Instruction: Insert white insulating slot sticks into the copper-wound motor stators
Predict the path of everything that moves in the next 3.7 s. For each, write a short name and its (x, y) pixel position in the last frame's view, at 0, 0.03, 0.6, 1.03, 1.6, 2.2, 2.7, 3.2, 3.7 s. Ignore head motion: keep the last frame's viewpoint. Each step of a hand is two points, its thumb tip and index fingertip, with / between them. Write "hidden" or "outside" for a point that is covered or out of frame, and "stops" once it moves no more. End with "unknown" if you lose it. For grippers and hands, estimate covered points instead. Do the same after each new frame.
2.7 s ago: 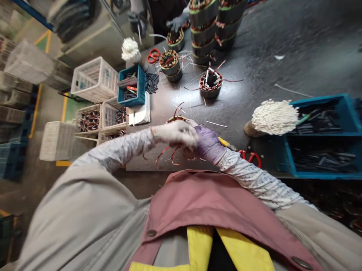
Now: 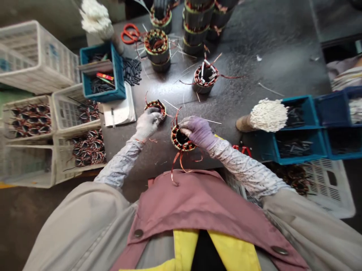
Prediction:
copper-wound stator with red leads: (183, 137) (183, 137) (190, 136) (190, 137) (179, 133) (154, 108) (154, 109) (152, 108) (151, 107)
left hand: (161, 119)/(162, 117) (161, 119)/(162, 116) (196, 135)/(191, 140) (186, 144)/(182, 147) (189, 153)/(188, 145) (166, 123)/(165, 120) (157, 126)/(161, 119) unknown
right hand: (182, 129)/(179, 129) (183, 130)/(180, 130) (191, 144)/(188, 128) (190, 146)/(187, 131) (169, 125)/(169, 125) (209, 132)/(207, 129) (173, 133)/(175, 131) (175, 132)/(174, 129) (186, 137)/(183, 131)

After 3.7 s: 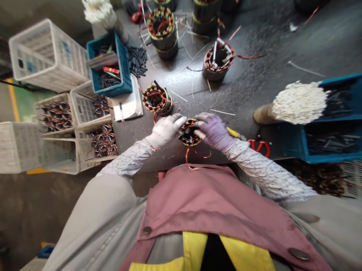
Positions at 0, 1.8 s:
right hand: (193, 132)/(191, 125) (181, 107)/(180, 113)

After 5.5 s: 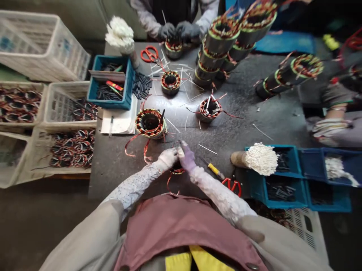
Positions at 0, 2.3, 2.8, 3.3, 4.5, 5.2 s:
copper-wound stator with red leads: (177, 163) (149, 103) stops
copper-wound stator with white sleeves: (209, 110) (209, 110) (205, 116) (178, 149) (178, 165) (178, 166)
right hand: (178, 151)/(175, 148) (343, 215)/(341, 218) unknown

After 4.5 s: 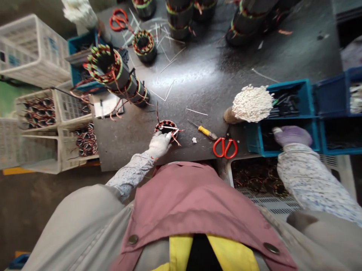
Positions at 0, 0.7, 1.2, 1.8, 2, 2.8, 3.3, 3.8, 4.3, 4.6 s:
left hand: (171, 145)/(173, 136) (172, 144)/(175, 135) (170, 142)/(172, 135) (170, 141)/(170, 136) (171, 145)/(172, 136) (158, 132)/(161, 124) (165, 133)/(166, 124) (160, 125)/(161, 124) (165, 128)/(165, 128) (164, 127)/(161, 122)
right hand: (278, 132)/(275, 136) (183, 132)/(185, 131) (254, 144)/(253, 140) (268, 116)/(266, 113) unknown

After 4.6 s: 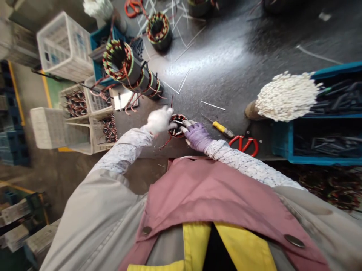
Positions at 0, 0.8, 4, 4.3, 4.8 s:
copper-wound stator with white sleeves: (178, 126) (179, 126) (180, 107) (177, 111) (177, 114)
left hand: (175, 121)/(173, 115) (173, 137)/(176, 134) (180, 106)/(177, 104) (178, 111)/(177, 106) (183, 126)/(178, 111)
right hand: (186, 140)/(181, 128) (186, 136)/(181, 126) (234, 141)/(232, 132) (291, 131)/(293, 130) (292, 132)/(295, 132)

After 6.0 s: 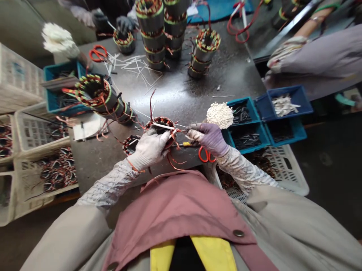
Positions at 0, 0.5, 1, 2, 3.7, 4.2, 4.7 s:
left hand: (168, 148)/(170, 132) (167, 148)/(171, 134) (162, 148)/(168, 136) (160, 150)/(166, 142) (154, 150)/(171, 135) (158, 151)/(165, 145) (158, 150)/(167, 145)
right hand: (185, 131)/(186, 128) (185, 131)/(181, 128) (246, 142)/(239, 138) (250, 136)/(247, 136) unknown

